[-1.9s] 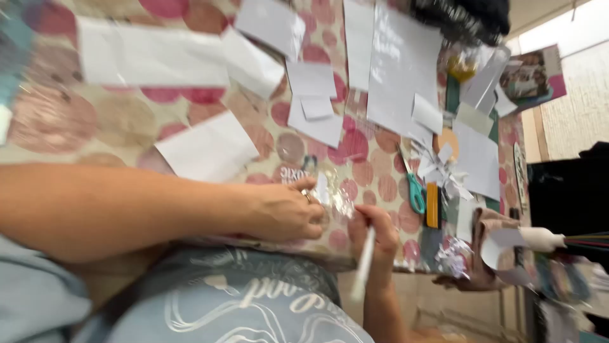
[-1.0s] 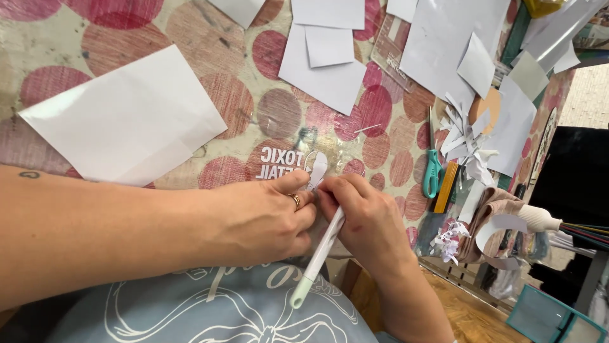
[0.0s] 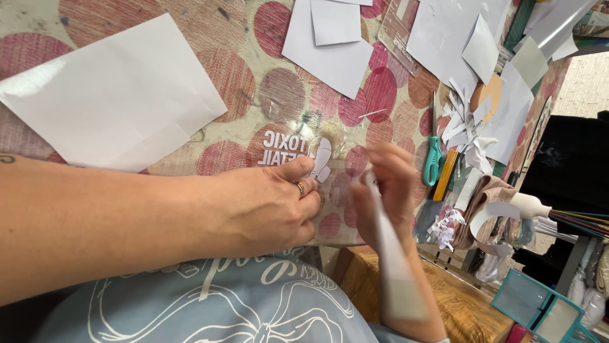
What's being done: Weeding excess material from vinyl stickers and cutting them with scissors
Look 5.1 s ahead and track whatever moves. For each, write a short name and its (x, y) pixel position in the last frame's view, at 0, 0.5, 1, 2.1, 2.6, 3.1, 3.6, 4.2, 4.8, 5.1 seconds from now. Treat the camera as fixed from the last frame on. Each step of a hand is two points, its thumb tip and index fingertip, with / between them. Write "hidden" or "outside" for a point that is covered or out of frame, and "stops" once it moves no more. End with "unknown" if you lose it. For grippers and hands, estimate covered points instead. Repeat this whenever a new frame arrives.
white weeding tool with mint end: (390, 243) (393, 230) (393, 224) (397, 217) stops
right hand: (355, 180)/(368, 161) (347, 195)/(360, 199) (347, 191)/(361, 198) (352, 189)/(363, 195) (350, 188)/(364, 194) (349, 190)/(363, 195) (351, 189)/(364, 195) (350, 188)/(364, 197) (354, 189)/(367, 195) (354, 189)/(367, 195)

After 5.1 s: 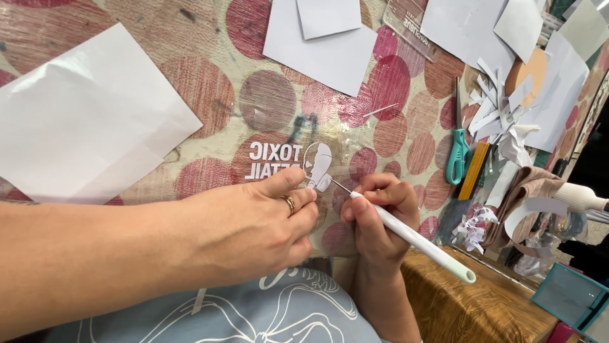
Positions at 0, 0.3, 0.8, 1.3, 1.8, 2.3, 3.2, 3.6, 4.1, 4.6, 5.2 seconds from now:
white weeding tool with mint end: (408, 234) (404, 235) (405, 234) (408, 236) (411, 237) (332, 245) (447, 279) (412, 226) (413, 222) stops
right hand: (359, 198)/(374, 205) (352, 199)/(370, 207) (355, 197)/(371, 206) (357, 198)/(370, 206) (369, 199)/(383, 201) (326, 183)/(328, 175) (380, 233)/(397, 222) (363, 197)/(369, 204) (364, 193)/(372, 203) stops

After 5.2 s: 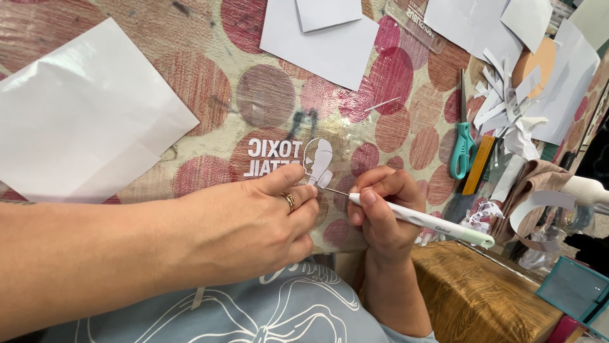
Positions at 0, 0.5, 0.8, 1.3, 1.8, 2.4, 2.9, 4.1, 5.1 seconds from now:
white weeding tool with mint end: (417, 218) (417, 277) (440, 264) (420, 268) (430, 256) (403, 251) (405, 250) (407, 245) (314, 256)
left hand: (296, 241)/(295, 233) (305, 262)/(304, 228) (296, 228)/(290, 232) (307, 226)/(292, 228) (294, 235)/(295, 230) (290, 234)/(301, 226) (294, 235)/(296, 225) (294, 236)/(296, 226) (294, 234)/(310, 221)
right hand: (367, 192)/(373, 201) (355, 257)/(360, 259) (392, 236)/(395, 241) (365, 249)/(370, 250) (383, 229)/(382, 218) (345, 206)/(359, 210) (347, 205)/(360, 210) (349, 203)/(362, 207) (323, 189)/(326, 174)

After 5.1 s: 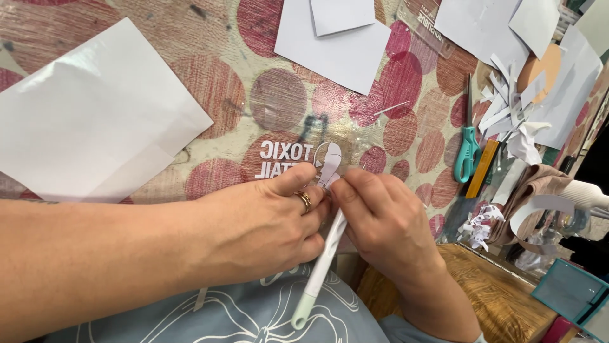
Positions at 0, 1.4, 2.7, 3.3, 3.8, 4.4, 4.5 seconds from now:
white weeding tool with mint end: (324, 262) (418, 240) stops
left hand: (303, 240)/(319, 226) (298, 240)/(302, 232) stops
right hand: (333, 196)/(336, 181) (368, 208)/(378, 212) (368, 203)/(381, 210) stops

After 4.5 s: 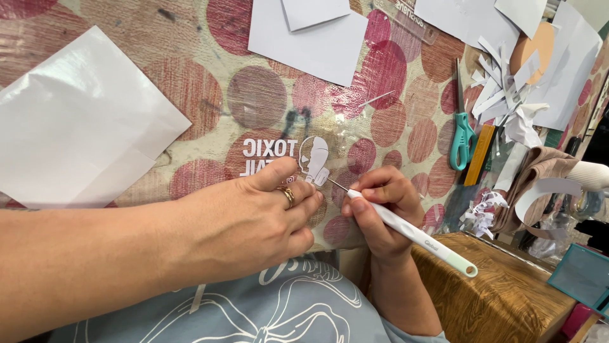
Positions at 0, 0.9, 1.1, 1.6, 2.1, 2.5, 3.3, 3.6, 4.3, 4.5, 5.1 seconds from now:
white weeding tool with mint end: (408, 231) (411, 253) (353, 245) (320, 238) (356, 240) (329, 239) (419, 245) (404, 236) stops
right hand: (357, 196)/(370, 202) (379, 188)/(387, 189) (340, 181)/(339, 166) (327, 173)/(327, 163) (339, 176)/(343, 168) (330, 170)/(326, 166) (369, 205)/(377, 202) (354, 204)/(369, 205) stops

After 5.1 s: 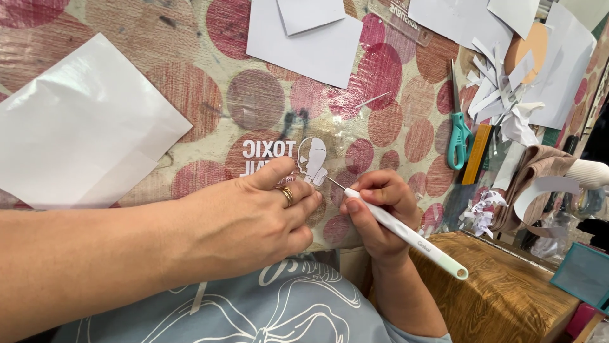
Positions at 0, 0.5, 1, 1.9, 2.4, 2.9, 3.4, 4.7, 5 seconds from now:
white weeding tool with mint end: (402, 231) (403, 229) (402, 230) (405, 231) (403, 231) (405, 230) (405, 229) (355, 243) (384, 259)
right hand: (353, 201)/(367, 202) (354, 200)/(369, 201) (352, 199)/(369, 202) (356, 199)/(372, 201) (354, 200)/(369, 201) (356, 198)/(372, 199) (357, 194)/(374, 199) (332, 175)/(335, 171) (352, 183)/(354, 181)

